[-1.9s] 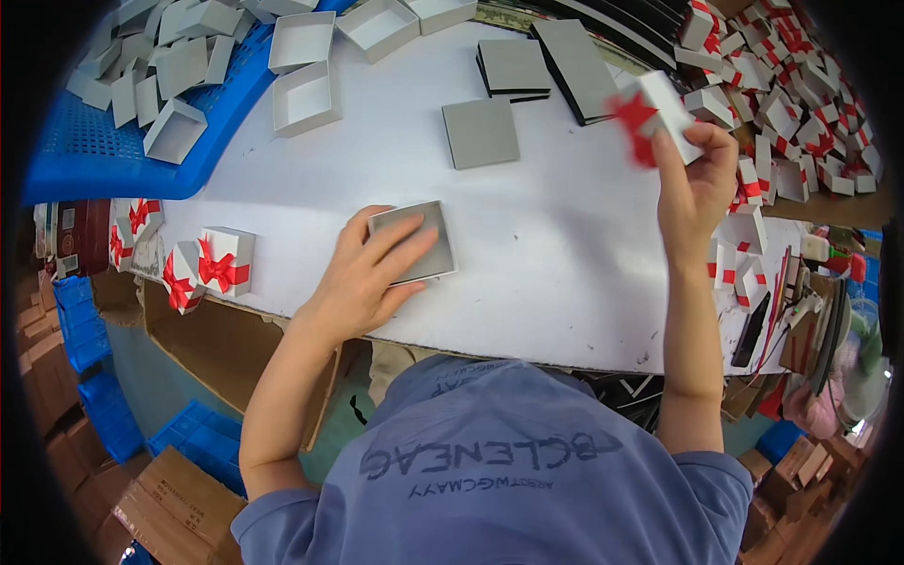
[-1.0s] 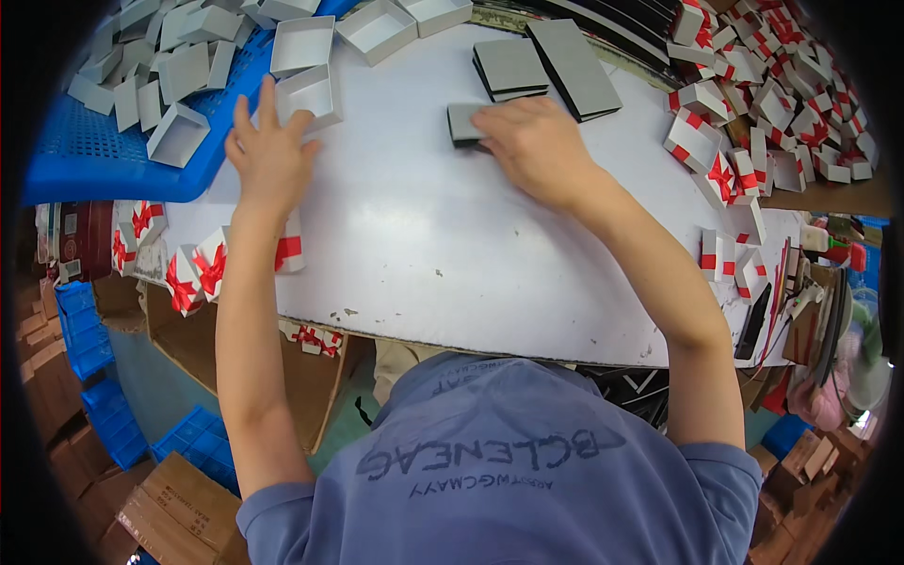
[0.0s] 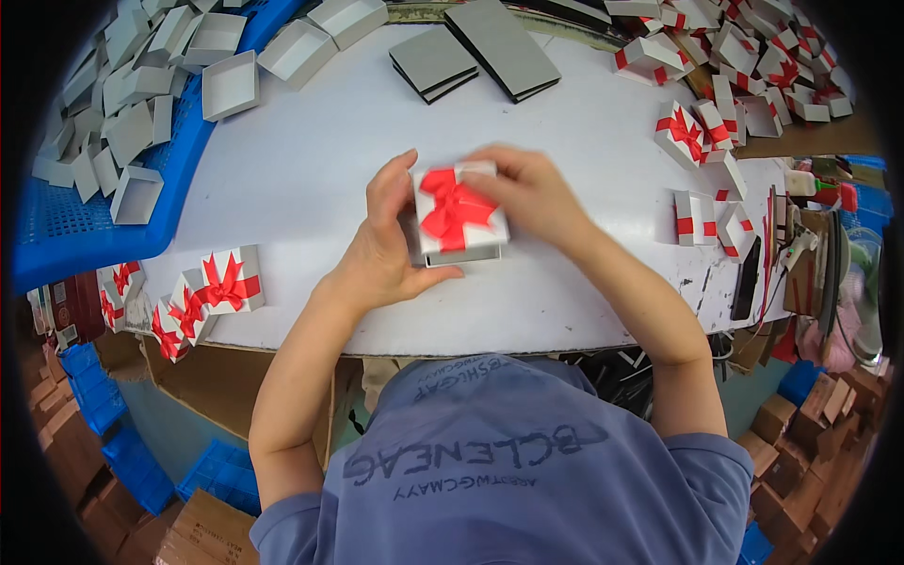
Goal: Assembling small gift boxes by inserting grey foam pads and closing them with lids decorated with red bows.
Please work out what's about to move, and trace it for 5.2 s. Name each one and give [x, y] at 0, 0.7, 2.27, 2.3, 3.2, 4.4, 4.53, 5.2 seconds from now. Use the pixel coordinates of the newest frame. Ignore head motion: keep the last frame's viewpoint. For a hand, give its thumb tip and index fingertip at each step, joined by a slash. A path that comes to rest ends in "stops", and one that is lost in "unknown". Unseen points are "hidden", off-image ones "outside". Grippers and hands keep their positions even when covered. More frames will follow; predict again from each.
white lid with red bow: [458, 209] [178, 264] stops
white lid with red bow: hidden hidden [490, 227] [492, 226] [201, 207] stops
white lid with red bow: [681, 134] [681, 134] [681, 134] [681, 134] [681, 134] [499, 202] [501, 196] [447, 192]
white box base: [297, 52] [297, 52] [297, 52] [297, 52] [398, 139] [451, 207] [457, 215] hidden
grey foam pad: hidden [432, 88] [432, 88] [432, 88] [462, 115] hidden hidden hidden
left hand: [460, 269]/[411, 166] [311, 82]/[286, 39] [473, 265]/[485, 180] [471, 263]/[492, 188] [398, 174]/[389, 93] [475, 233]/[496, 152] [472, 241]/[480, 153] [427, 268]/[435, 156]
right hand: [462, 177]/[454, 171] [453, 80]/[437, 57] [502, 261]/[470, 228] [502, 259]/[472, 232] [491, 174]/[464, 150] [509, 248]/[487, 203] [512, 242]/[489, 190] [510, 216]/[487, 135]

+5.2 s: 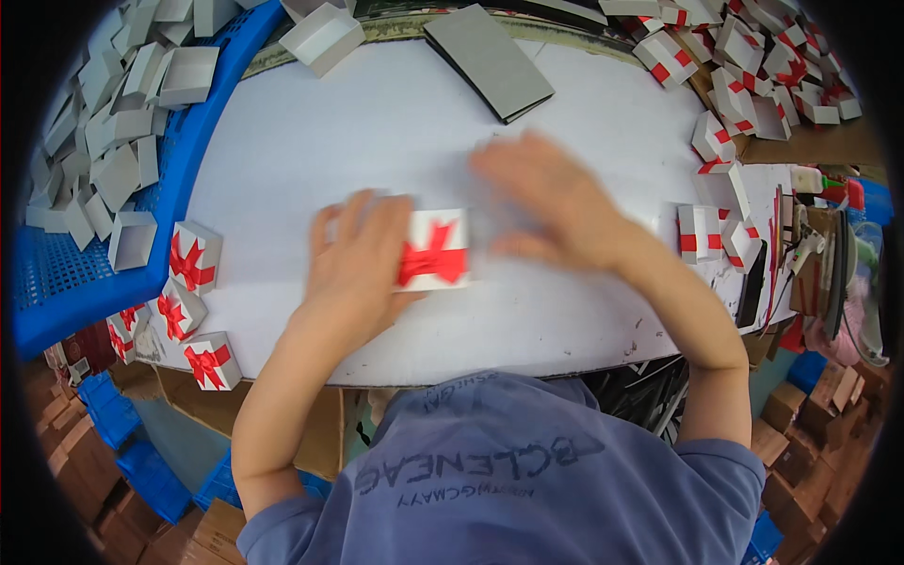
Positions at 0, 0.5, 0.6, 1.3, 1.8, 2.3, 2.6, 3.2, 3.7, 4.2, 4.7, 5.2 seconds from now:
white lid with red bow: [431, 250] [314, 249] stops
white lid with red bow: [699, 233] [699, 233] [699, 233] [699, 233] [485, 227] [472, 266] [463, 247] [449, 235] [251, 236] stops
white lid with red bow: hidden [729, 192] [729, 192] [729, 192] [729, 192] [729, 192] [729, 192] [729, 192] [729, 192] [729, 192] [729, 192] [519, 222]
white box base: [322, 38] [322, 38] [319, 27] [487, 251] [476, 287] [462, 303] hidden hidden hidden hidden hidden hidden
white box base: hidden outside outside outside outside outside outside outside outside [355, 74] [508, 268] [500, 273]
white box base: hidden hidden hidden hidden hidden hidden hidden outside outside [333, 33] [357, 106] [357, 106]
grey foam strip stack: [489, 62] [501, 36] [493, 36] stops
grey foam pad: hidden [556, 143] [571, 131] [486, 247] [473, 288] hidden hidden hidden hidden hidden hidden hidden
grey foam pad: hidden hidden hidden [550, 190] [550, 190] [550, 190] [550, 190] [550, 190] [522, 204] [508, 202] [517, 268] [499, 275]
left hand: [424, 302]/[423, 193] [454, 81]/[489, 40] [398, 56]/[407, 13] [479, 306]/[510, 252] [460, 318]/[447, 229] [457, 307]/[470, 217] [439, 275]/[465, 202] [441, 276]/[435, 191] outside [337, 102]/[327, 96] [494, 330]/[507, 256] [477, 309]/[481, 230]
right hand: [506, 246]/[476, 165] [564, 179]/[556, 124] [578, 176]/[595, 117] [569, 291]/[561, 260] [497, 209]/[490, 192] [483, 242]/[486, 210] [462, 291]/[483, 195] [458, 279]/[457, 191] [504, 245]/[516, 174] [534, 243]/[512, 186] [521, 317]/[494, 297] [537, 237]/[528, 202]

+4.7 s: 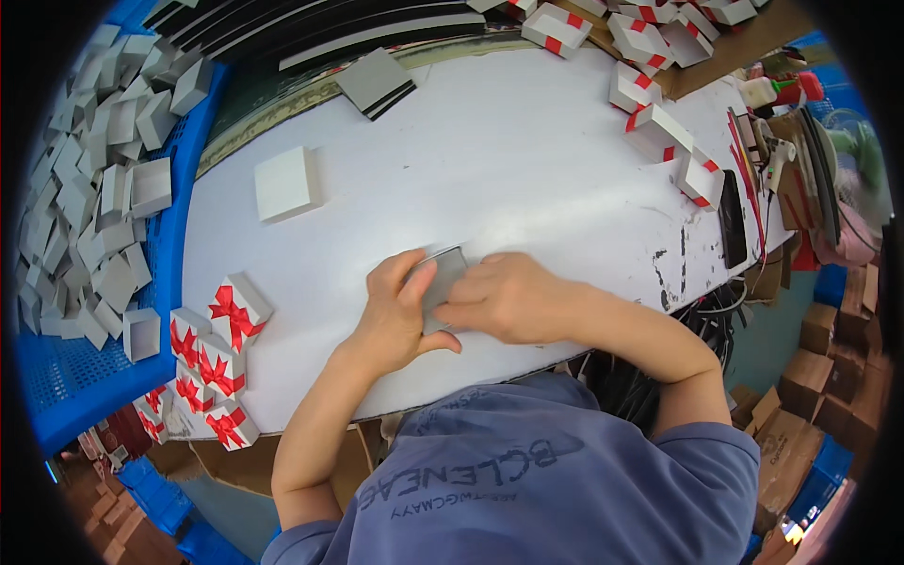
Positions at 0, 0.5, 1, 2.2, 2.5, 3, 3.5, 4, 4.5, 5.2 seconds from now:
white lid with red bow: [219, 367] [219, 367] [219, 367] [219, 367] [219, 367] [219, 367] [222, 457] hidden hidden hidden
white lid with red bow: [237, 311] [237, 311] [237, 311] [237, 311] [237, 311] [237, 311] [214, 408] hidden hidden hidden
white lid with red bow: [660, 134] [442, 241] [440, 276] [280, 304] [280, 304] [280, 304] hidden hidden hidden hidden
white lid with red bow: [555, 28] [555, 28] [555, 28] [568, 29] [421, 197] [343, 227] [252, 373] hidden hidden hidden
white box base: [287, 184] [287, 184] [287, 184] [385, 263] [419, 251] hidden hidden hidden hidden hidden
grey foam pad: [442, 282] [420, 295] hidden hidden hidden hidden hidden hidden hidden hidden
grey foam pad: hidden hidden hidden [386, 263] [420, 256] hidden hidden hidden hidden hidden
grey foam pad: hidden hidden hidden [390, 106] [390, 106] [372, 116] [383, 120] [392, 123] [380, 129] [369, 197]
blue plastic basket of box bases: [96, 226] [96, 226] [96, 226] [96, 226] [96, 226] [96, 226] [96, 226] [53, 285] [67, 281] [83, 325]
left hand: [458, 343]/[440, 274] [437, 329]/[400, 260] [433, 318]/[419, 245] [396, 315]/[408, 273] [427, 290]/[381, 213] [366, 258]/[327, 200] [289, 384]/[232, 367] [118, 360]/[105, 380] [121, 369]/[116, 374] [273, 284]/[220, 243]
right hand: [478, 325]/[445, 313] [465, 248]/[435, 221] [456, 309]/[423, 299] [572, 72]/[571, 58] [429, 163]/[427, 167] [411, 170]/[396, 142] [404, 140]/[381, 99] [415, 148]/[394, 103] [408, 152]/[387, 108] [413, 211]/[378, 179]

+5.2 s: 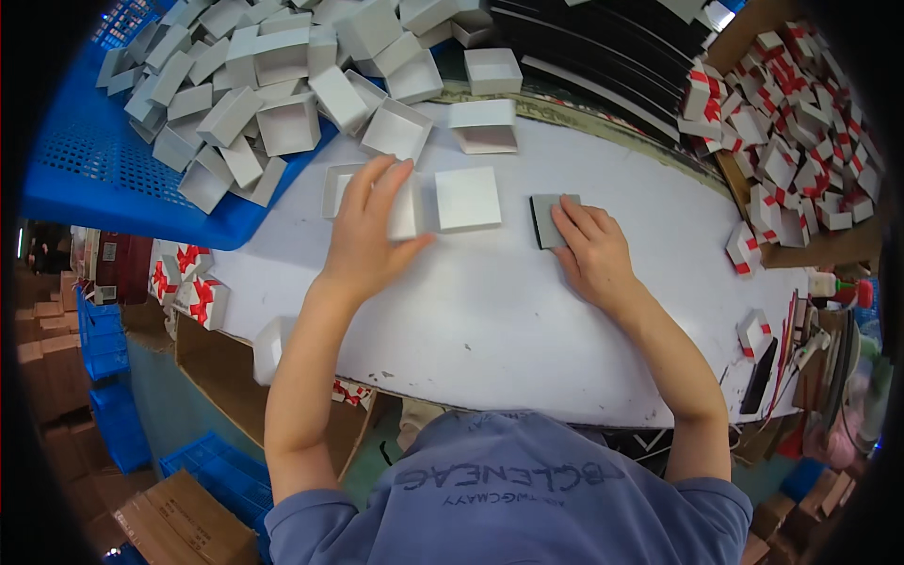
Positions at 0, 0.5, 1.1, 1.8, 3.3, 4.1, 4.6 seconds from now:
white box base: [397, 208] [483, 304] hidden hidden hidden [485, 267] [485, 267]
white box base: [274, 349] hidden hidden hidden [286, 334] [157, 322] [515, 370]
grey foam pad: [554, 220] [521, 276] hidden hidden hidden [485, 267] [485, 267]
left hand: [422, 235]/[410, 166] [493, 327]/[488, 246] [511, 340]/[497, 306] [402, 382]/[396, 375] [298, 321]/[296, 327] [171, 341]/[155, 326] [496, 386]/[506, 348]
right hand: [561, 250]/[556, 210] [547, 305]/[524, 290] [503, 306]/[484, 284] [298, 342]/[259, 326] [237, 306]/[218, 252] [235, 416]/[223, 376] [708, 271]/[748, 252]

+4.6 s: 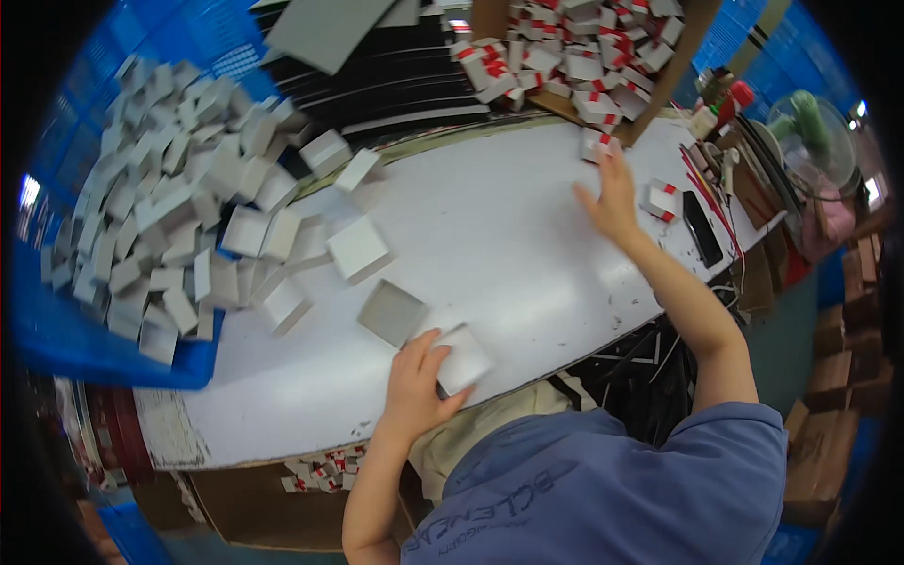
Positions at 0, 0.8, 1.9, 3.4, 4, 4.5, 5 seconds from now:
white lid with red bow: hidden hidden hidden [356, 351] [236, 423] stops
white lid with red bow: hidden hidden [495, 210] [495, 210] [495, 210] [489, 203] [482, 195]
white box base: [391, 312] [391, 312] [391, 312] [360, 372] hidden hidden hidden
white box base: [459, 359] [427, 327] [428, 316] hidden [433, 313] [383, 313] [417, 340]
grey foam pad: hidden hidden hidden hidden [347, 44] [358, 248] [421, 336]
left hand: [464, 389]/[446, 350] [433, 364]/[408, 333] [443, 346]/[417, 319] [380, 364]/[314, 321] [426, 378]/[376, 313] [412, 342]/[354, 291] [424, 365]/[413, 323]
right hand: [578, 187]/[595, 146] [620, 17]/[638, 28] [523, 137]/[528, 112] [394, 370]/[341, 320] [385, 27]/[334, 14] [387, 225]/[360, 224] [490, 256]/[478, 233]

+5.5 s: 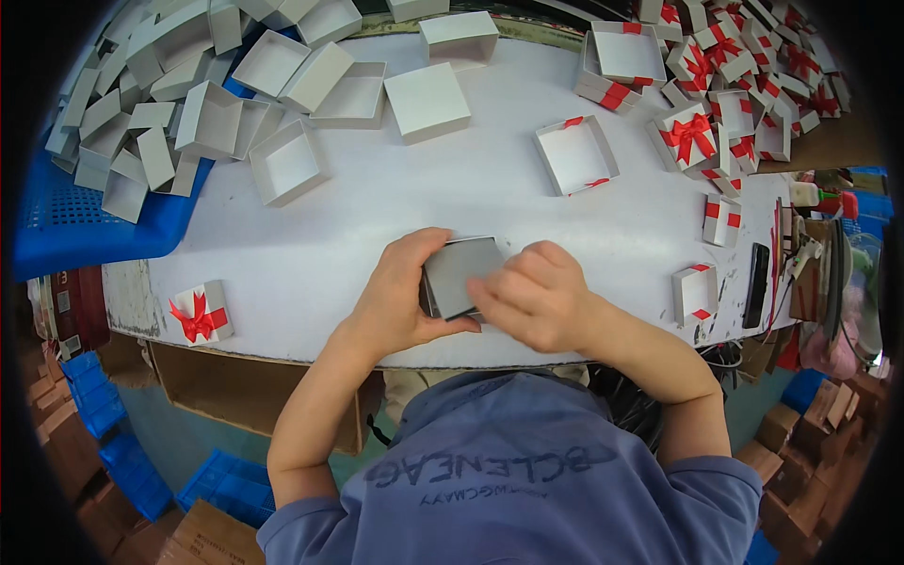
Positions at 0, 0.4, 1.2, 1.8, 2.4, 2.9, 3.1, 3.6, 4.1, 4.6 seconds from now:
white lid with red bow: [576, 155] [575, 151] [394, 273] [217, 262] [217, 262] [217, 262] [217, 262] [217, 262] [217, 262] hidden
white lid with red bow: [686, 136] [686, 136] [686, 136] [686, 136] [686, 136] [686, 136] [678, 138] [519, 291] [488, 293] hidden
white box base: [459, 282] [410, 272] hidden hidden hidden hidden hidden hidden hidden hidden
white box base: [427, 102] [427, 102] [427, 102] [393, 108] [355, 117] [479, 278] [450, 264] [471, 294] hidden hidden
grey foam pad: [463, 277] [414, 271] hidden hidden hidden hidden hidden hidden hidden hidden
grey foam pad: hidden hidden hidden [529, 63] [520, 178] [484, 269] [452, 264] [466, 296] hidden hidden
pre-cut grey foam sheet: hidden hidden hidden outside [542, 115] [542, 115] [542, 115] [542, 115] [542, 115] [472, 143]
left hand: [469, 328]/[446, 233] [411, 326]/[432, 278] [390, 315]/[369, 234] [471, 100]/[464, 47] [399, 155]/[356, 67] [478, 321]/[475, 236] [453, 314]/[473, 275] [471, 339]/[458, 268] [475, 328]/[487, 243] [256, 241]/[235, 214]
right hand: [503, 308]/[472, 287] [549, 212]/[548, 180] [487, 162]/[455, 118] [540, 74]/[520, 27] [545, 206]/[508, 181] [487, 325]/[479, 319] [670, 165]/[691, 141] [524, 319]/[528, 256] [509, 324]/[486, 281] [507, 212]/[480, 183]

